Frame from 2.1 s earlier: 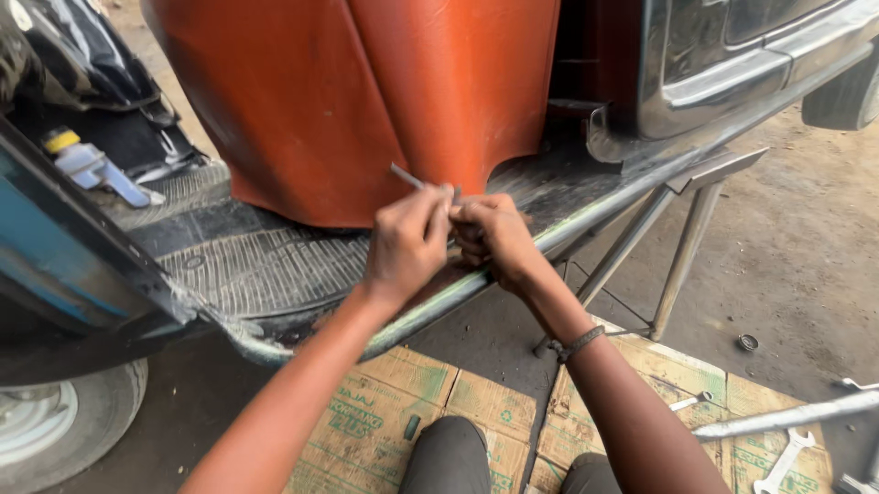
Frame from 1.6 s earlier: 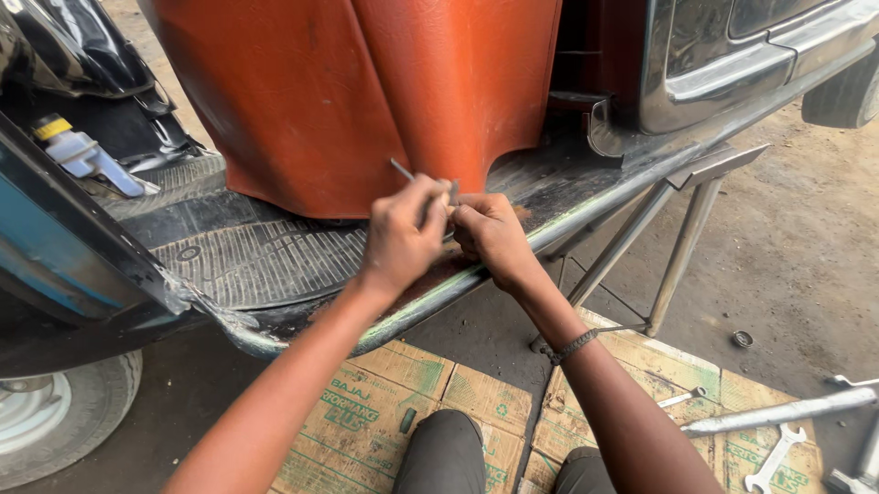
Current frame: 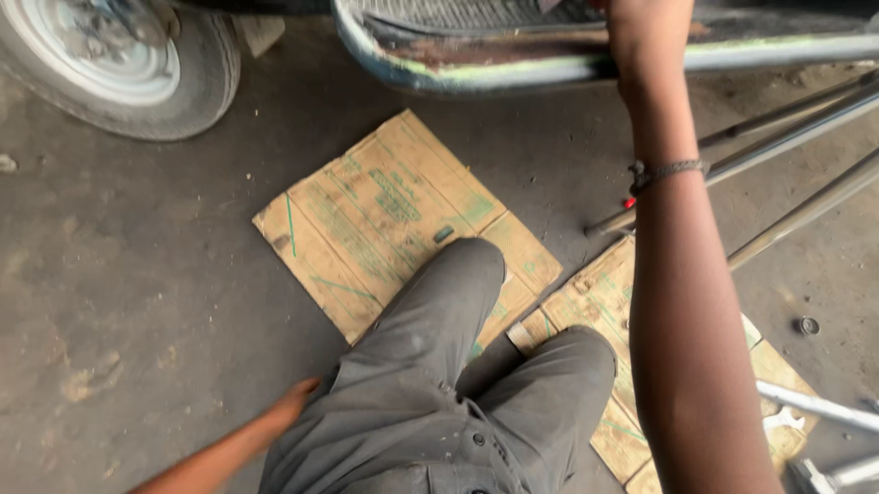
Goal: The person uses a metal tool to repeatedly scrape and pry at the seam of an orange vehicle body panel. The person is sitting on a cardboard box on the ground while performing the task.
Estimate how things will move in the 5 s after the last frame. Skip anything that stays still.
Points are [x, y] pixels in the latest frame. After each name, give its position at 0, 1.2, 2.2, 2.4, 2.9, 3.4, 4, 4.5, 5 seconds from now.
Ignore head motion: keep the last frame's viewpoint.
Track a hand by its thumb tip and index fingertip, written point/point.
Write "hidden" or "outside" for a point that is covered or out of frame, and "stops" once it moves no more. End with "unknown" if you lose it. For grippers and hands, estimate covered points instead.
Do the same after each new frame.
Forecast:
left hand: [304, 401]/[301, 407] outside outside outside outside outside outside outside outside

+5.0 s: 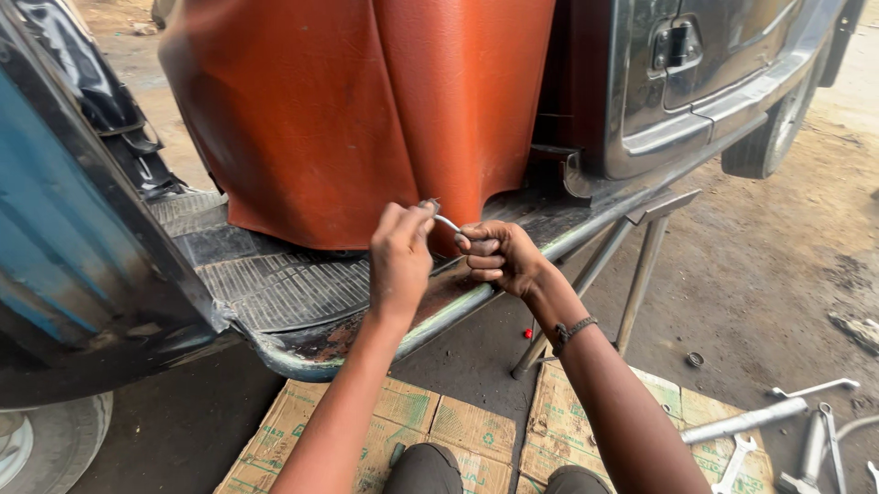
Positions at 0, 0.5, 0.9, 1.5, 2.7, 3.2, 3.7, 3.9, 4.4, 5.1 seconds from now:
bent silver metal tube: [448, 224] [446, 228] [444, 227] [449, 223] [437, 233] [436, 227] [442, 227] [428, 218] stops
small grey sandpaper piece: [430, 207] [432, 215] [425, 213] [431, 212] [415, 217] [434, 217] [435, 217] [448, 219] [453, 223] [438, 225]
left hand: [423, 218]/[433, 205] [426, 222]/[439, 221] [423, 221]/[428, 208] [431, 221]/[436, 220] [413, 222]/[419, 207] [421, 230]/[431, 215] [430, 228]/[437, 215] [442, 231]/[450, 215] [452, 234]/[455, 224] [436, 239]/[444, 229]
right hand: [473, 226]/[474, 244] [467, 230]/[466, 246] [465, 233]/[464, 248] [475, 229]/[486, 245] [456, 247]/[456, 265] [452, 244]/[448, 244] [464, 238]/[461, 230] [460, 236]/[457, 231] [459, 235]/[455, 235] [457, 235]/[454, 243]

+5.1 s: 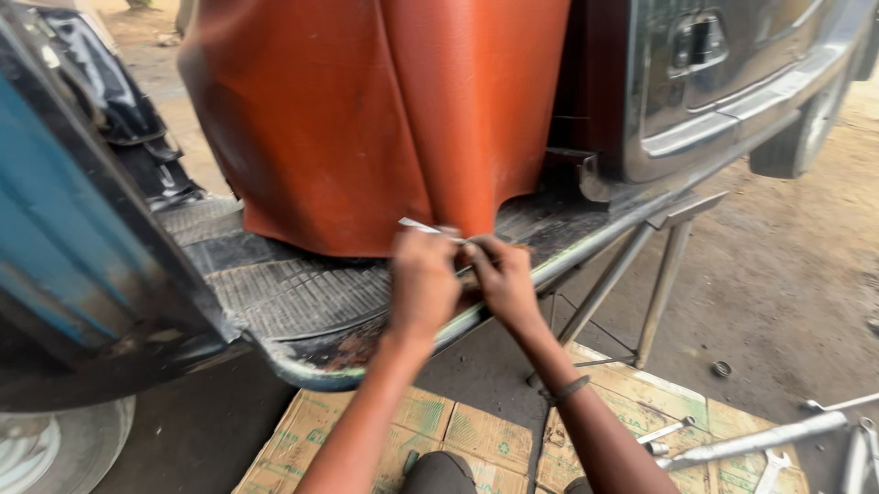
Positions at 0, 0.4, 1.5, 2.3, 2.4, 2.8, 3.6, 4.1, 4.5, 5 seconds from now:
small grey sandpaper piece: [448, 235] [457, 234] [457, 236] [460, 233] [426, 217] [404, 214] [407, 218] [430, 201] stops
left hand: [445, 248]/[454, 238] [445, 242]/[455, 233] [459, 248]/[462, 239] [455, 248]/[463, 236] [421, 224]/[429, 211] [405, 224]/[412, 210] [410, 225]/[395, 199] [421, 210]/[431, 189] [421, 212]/[434, 201] [423, 210]/[433, 197]

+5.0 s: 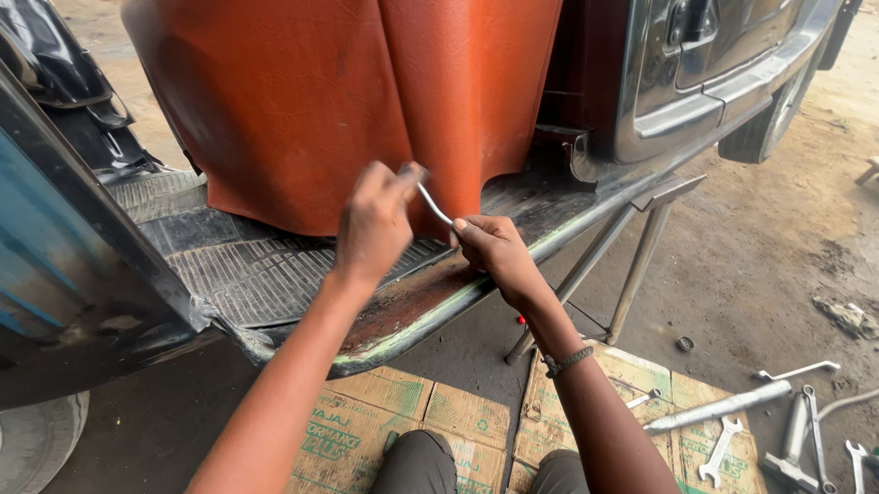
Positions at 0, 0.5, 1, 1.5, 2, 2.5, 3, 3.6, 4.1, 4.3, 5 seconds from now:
bent silver metal tube: [433, 207] [438, 213] [437, 208] [419, 190] [435, 203] [446, 204] [461, 210] [455, 210] [449, 206] stops
small grey sandpaper piece: [413, 174] [415, 181] [429, 193] [451, 209] [447, 200] [447, 197] [447, 195] [442, 193] [436, 185] [453, 196] [449, 198]
left hand: [409, 187]/[420, 173] [409, 190]/[421, 173] [417, 206]/[438, 190] [441, 222]/[454, 200] [434, 214]/[452, 197] [433, 215]/[452, 193] [435, 206]/[457, 189] [441, 209]/[451, 187] [429, 198]/[441, 179] [434, 209]/[460, 192] [435, 209]/[457, 195]
right hand: [462, 220]/[459, 246] [461, 224]/[459, 248] [453, 224]/[453, 248] [457, 229]/[458, 227] [462, 225]/[462, 225] [469, 223]/[469, 222] [470, 227]/[471, 221] [466, 222]/[467, 219] [464, 228]/[464, 231] stops

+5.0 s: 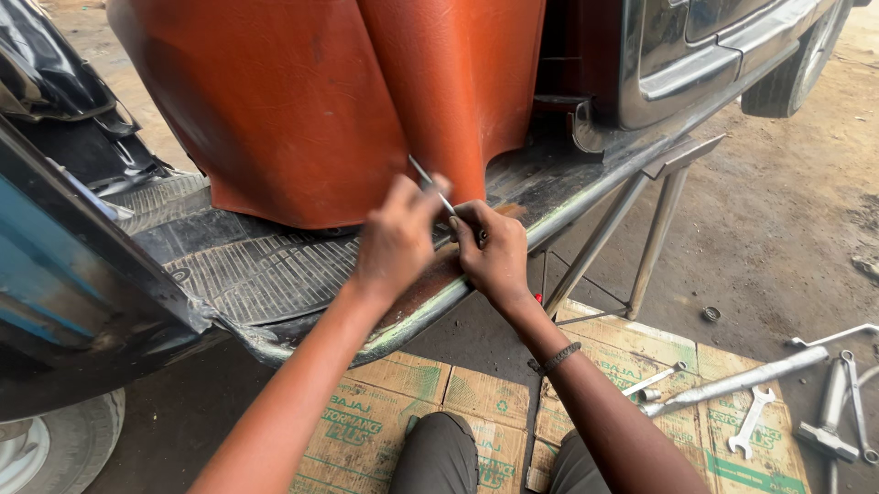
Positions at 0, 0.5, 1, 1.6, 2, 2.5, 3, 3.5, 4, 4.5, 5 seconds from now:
bent silver metal tube: [437, 192] [436, 194] [431, 187] [430, 191] [437, 210] [438, 210] [444, 210] [416, 205] [439, 216] [443, 213] [423, 205]
small grey sandpaper piece: [435, 185] [420, 172] [451, 203] [445, 193] [427, 192] [420, 189] [433, 194] [455, 206] [416, 194] [443, 195] [452, 198]
left hand: [422, 198]/[444, 181] [416, 192]/[427, 169] [440, 214]/[457, 192] [440, 211]/[445, 188] [426, 206]/[430, 199] [418, 192]/[421, 177] [433, 198]/[434, 186] [445, 212]/[448, 205] [416, 194]/[425, 193] [440, 206]/[447, 198] [453, 218]/[460, 208]

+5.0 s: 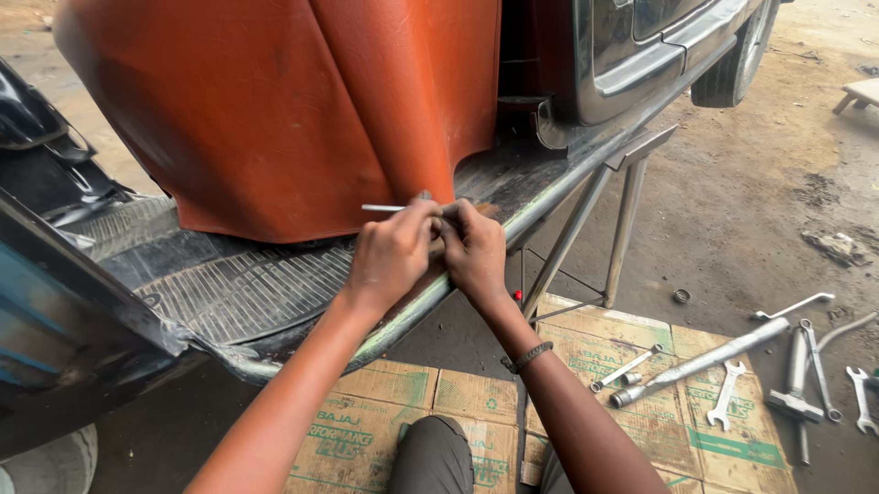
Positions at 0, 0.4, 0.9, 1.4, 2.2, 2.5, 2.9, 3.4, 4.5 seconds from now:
bent silver metal tube: [396, 209] [419, 197] [409, 202] [388, 202] [379, 207] [373, 202] [374, 206] [393, 204] [393, 201]
small grey sandpaper piece: [424, 200] [328, 160] [386, 207] [367, 196] [357, 209] [343, 201] [347, 202] [374, 207] [351, 189]
left hand: [427, 220]/[433, 209] [334, 176]/[335, 166] [405, 221]/[405, 206] [368, 196]/[373, 193] [353, 194]/[361, 194] [340, 186]/[348, 188] [344, 189]/[353, 191] [380, 193]/[385, 193] [363, 188]/[352, 157]
right hand: [437, 215]/[439, 214] [446, 211]/[447, 212] [433, 217]/[439, 210] [399, 234]/[409, 206] [388, 236]/[415, 247] [395, 230]/[422, 240] [389, 231]/[429, 235] [397, 217]/[419, 235] [403, 221]/[423, 238]

